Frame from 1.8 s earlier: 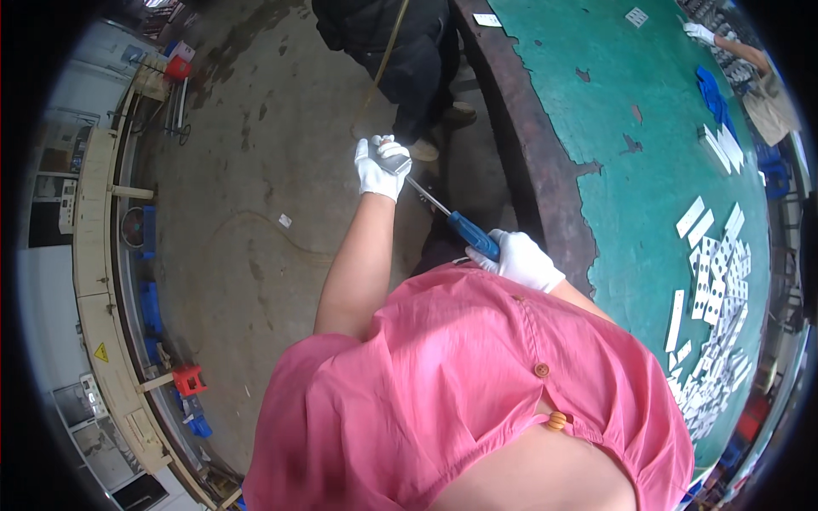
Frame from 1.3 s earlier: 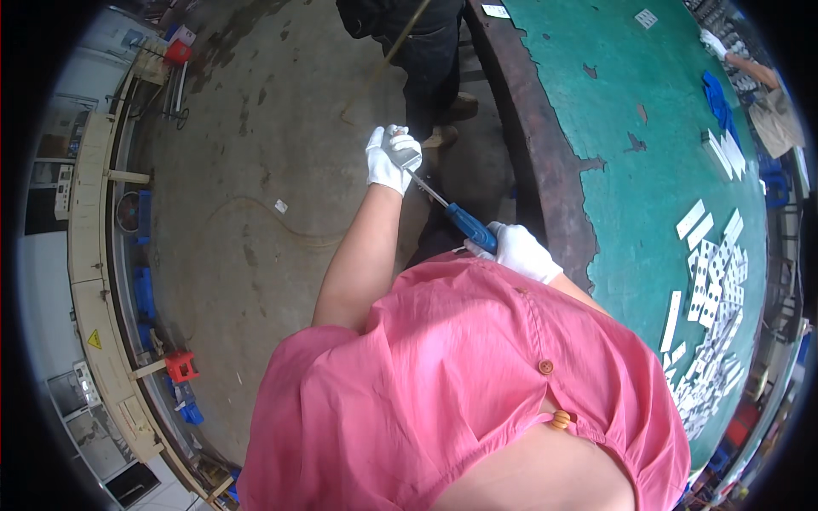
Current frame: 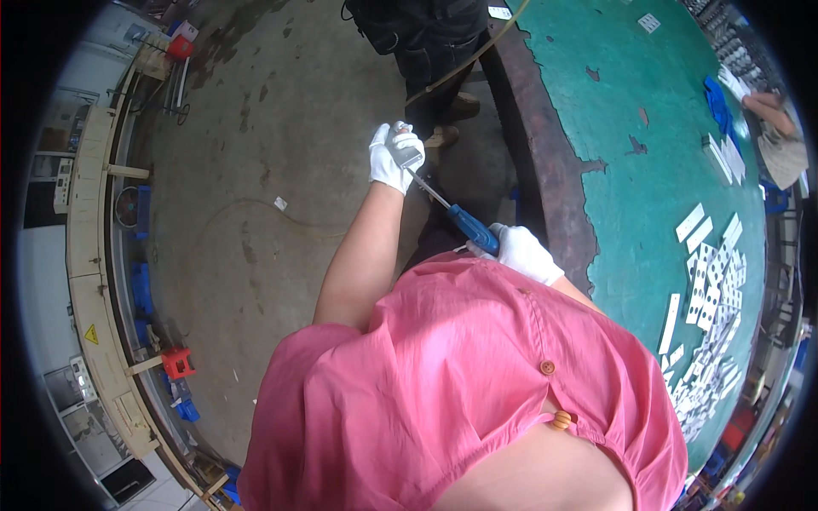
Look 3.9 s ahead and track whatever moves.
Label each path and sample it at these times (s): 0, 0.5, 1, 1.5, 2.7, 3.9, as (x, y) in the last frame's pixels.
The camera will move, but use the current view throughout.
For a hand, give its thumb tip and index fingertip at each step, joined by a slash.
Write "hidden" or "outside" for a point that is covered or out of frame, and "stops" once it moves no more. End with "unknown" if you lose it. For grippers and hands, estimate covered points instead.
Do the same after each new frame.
silver metal bar with holes: (404, 148) (398, 150) (396, 151) (398, 151) (397, 148) (406, 179)
left hand: (387, 123)/(399, 125) (380, 124)/(390, 127) (379, 124)/(390, 126) (381, 125)/(394, 125) (387, 111)/(401, 131) (403, 141)/(409, 171)

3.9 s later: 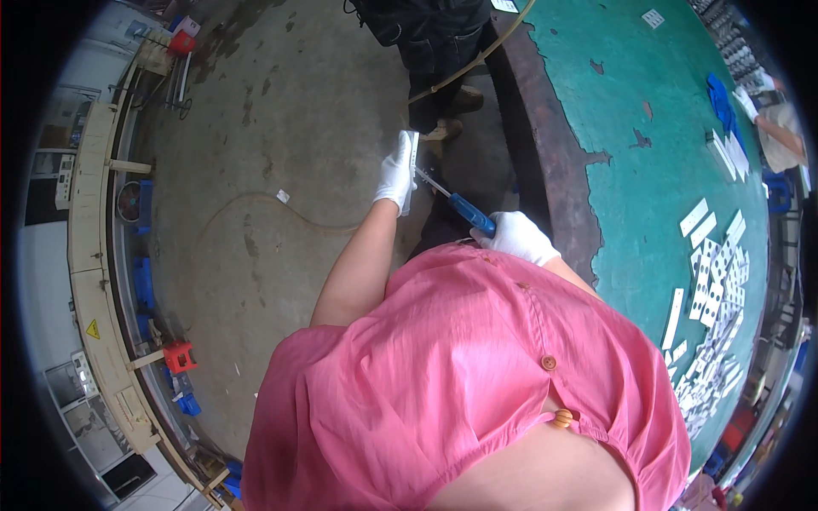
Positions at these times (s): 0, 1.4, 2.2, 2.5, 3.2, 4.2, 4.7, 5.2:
silver metal bar with holes: (409, 170) (410, 172) (463, 193) (473, 191) (468, 134) (510, 86) (502, 102) (546, 103)
blue-handled metal tool: (461, 206) (465, 202) (492, 207) stops
left hand: (405, 132)/(412, 162) (410, 133)/(415, 163) (425, 136)/(488, 173) (447, 132)/(496, 177) (465, 102)/(498, 114) (508, 102)/(492, 96) (498, 119)/(484, 110) (518, 90)/(555, 127)
right hand: (479, 232)/(490, 236) (481, 231)/(493, 233) (499, 236)/(507, 237) stops

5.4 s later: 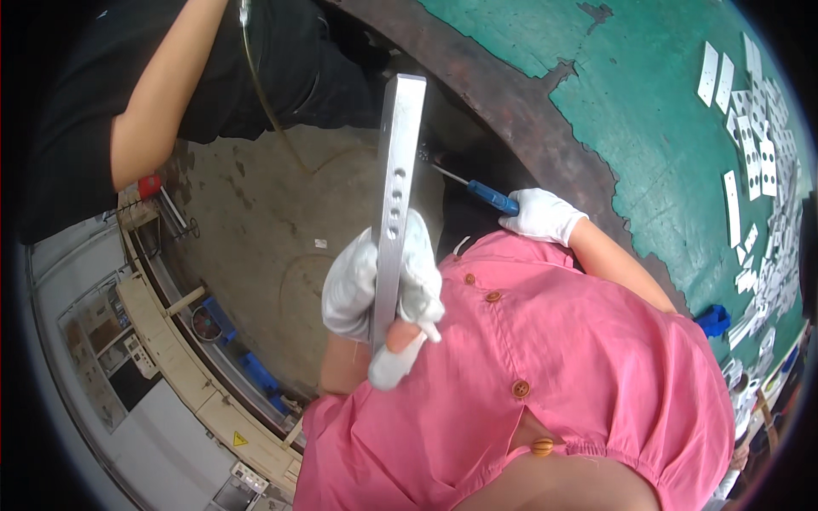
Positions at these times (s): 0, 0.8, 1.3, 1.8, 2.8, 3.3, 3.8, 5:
silver metal bar with holes: (394, 211) (399, 259) (397, 262) (395, 261) (388, 239) (385, 244) (384, 247) (418, 49)
left hand: (345, 236)/(418, 261) (357, 322)/(414, 313) (356, 326)/(404, 315) (354, 315)/(410, 315) (323, 284)/(396, 293) (325, 282)/(388, 287) (322, 249)/(391, 237) (418, 64)/(400, 68)

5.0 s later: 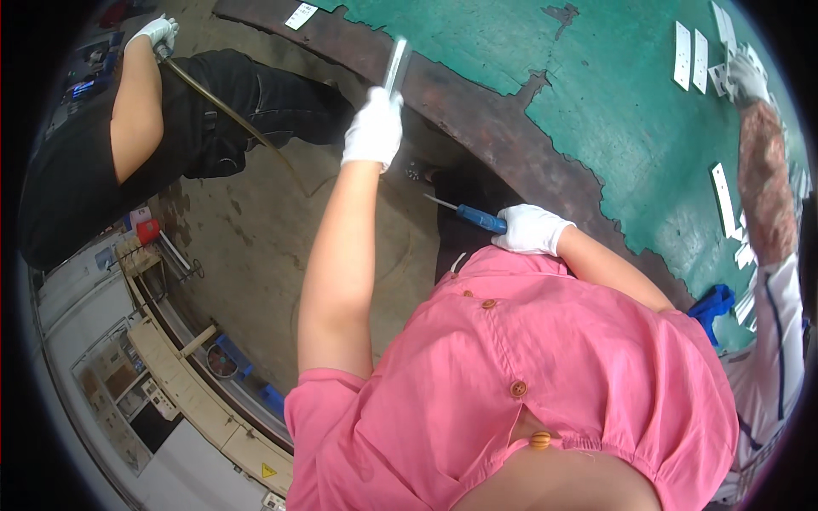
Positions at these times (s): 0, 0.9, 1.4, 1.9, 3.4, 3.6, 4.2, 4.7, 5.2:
silver metal bar with holes: (392, 79) (381, 91) (371, 215) (377, 245) (345, 217) (351, 217) (363, 240) (380, 265) (381, 276)
blue-handled metal tool: (470, 215) (472, 214) (474, 213) (476, 212) (449, 242) (447, 246) (442, 257) (441, 278) (443, 285)
left hand: (395, 94)/(378, 99) (394, 101)/(398, 109) (342, 275)/(398, 251) (327, 304)/(391, 268) (327, 217)/(356, 207) (333, 216)/(363, 208) (326, 222)/(359, 225) (341, 247)/(371, 250) (344, 262)/(372, 262)

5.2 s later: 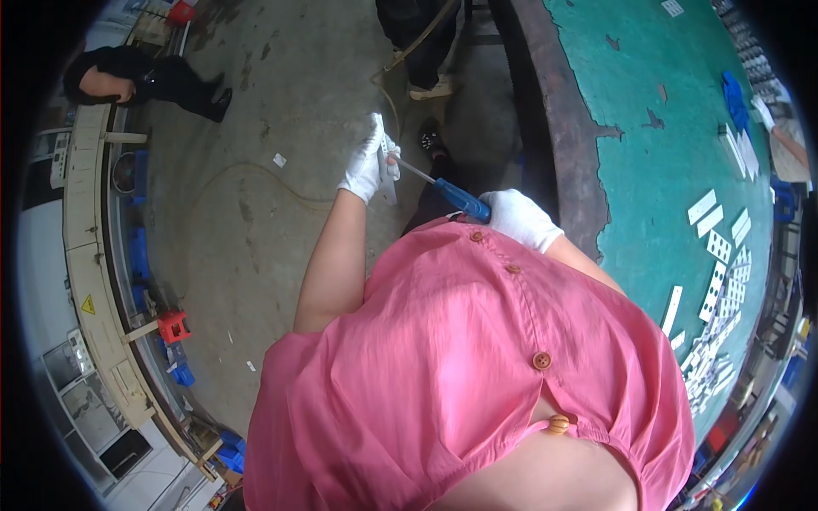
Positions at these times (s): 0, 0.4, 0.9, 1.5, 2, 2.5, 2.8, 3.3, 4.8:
silver metal bar with holes: (383, 158) (376, 156) (386, 144) (397, 145) (393, 148) (392, 154) (393, 148) (383, 161) (376, 156)
left hand: (371, 117)/(386, 142) (367, 121)/(382, 144) (385, 112)/(391, 134) (392, 103)/(409, 131) (388, 107)/(404, 135) (389, 114)/(403, 140) (390, 111)/(396, 143) (381, 121)/(389, 146) (380, 117)/(384, 141)

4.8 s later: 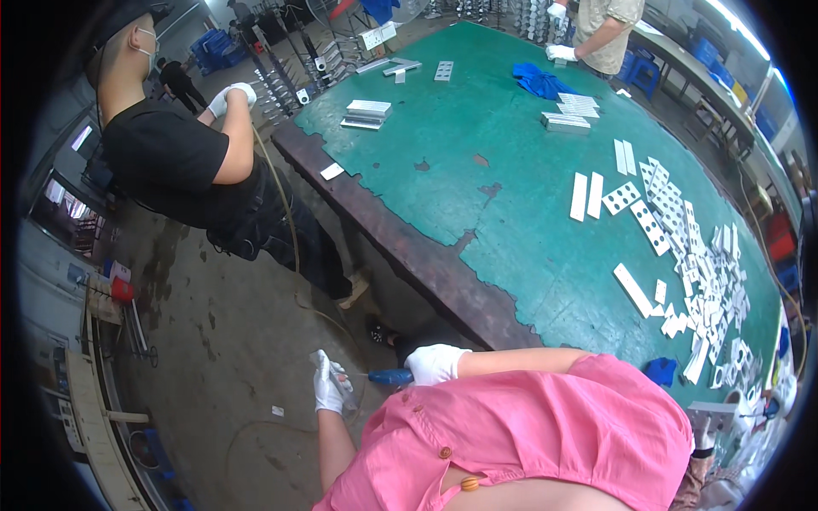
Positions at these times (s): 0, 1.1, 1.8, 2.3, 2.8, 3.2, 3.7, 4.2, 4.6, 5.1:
left hand: (318, 353)/(333, 367) (321, 350)/(331, 364) (323, 349)/(333, 364) (331, 351)/(331, 353) (319, 345)/(331, 352) (318, 345)/(328, 351) (317, 346)/(330, 345) (316, 344)/(334, 348) (336, 346)/(336, 346) (315, 348)/(331, 356)

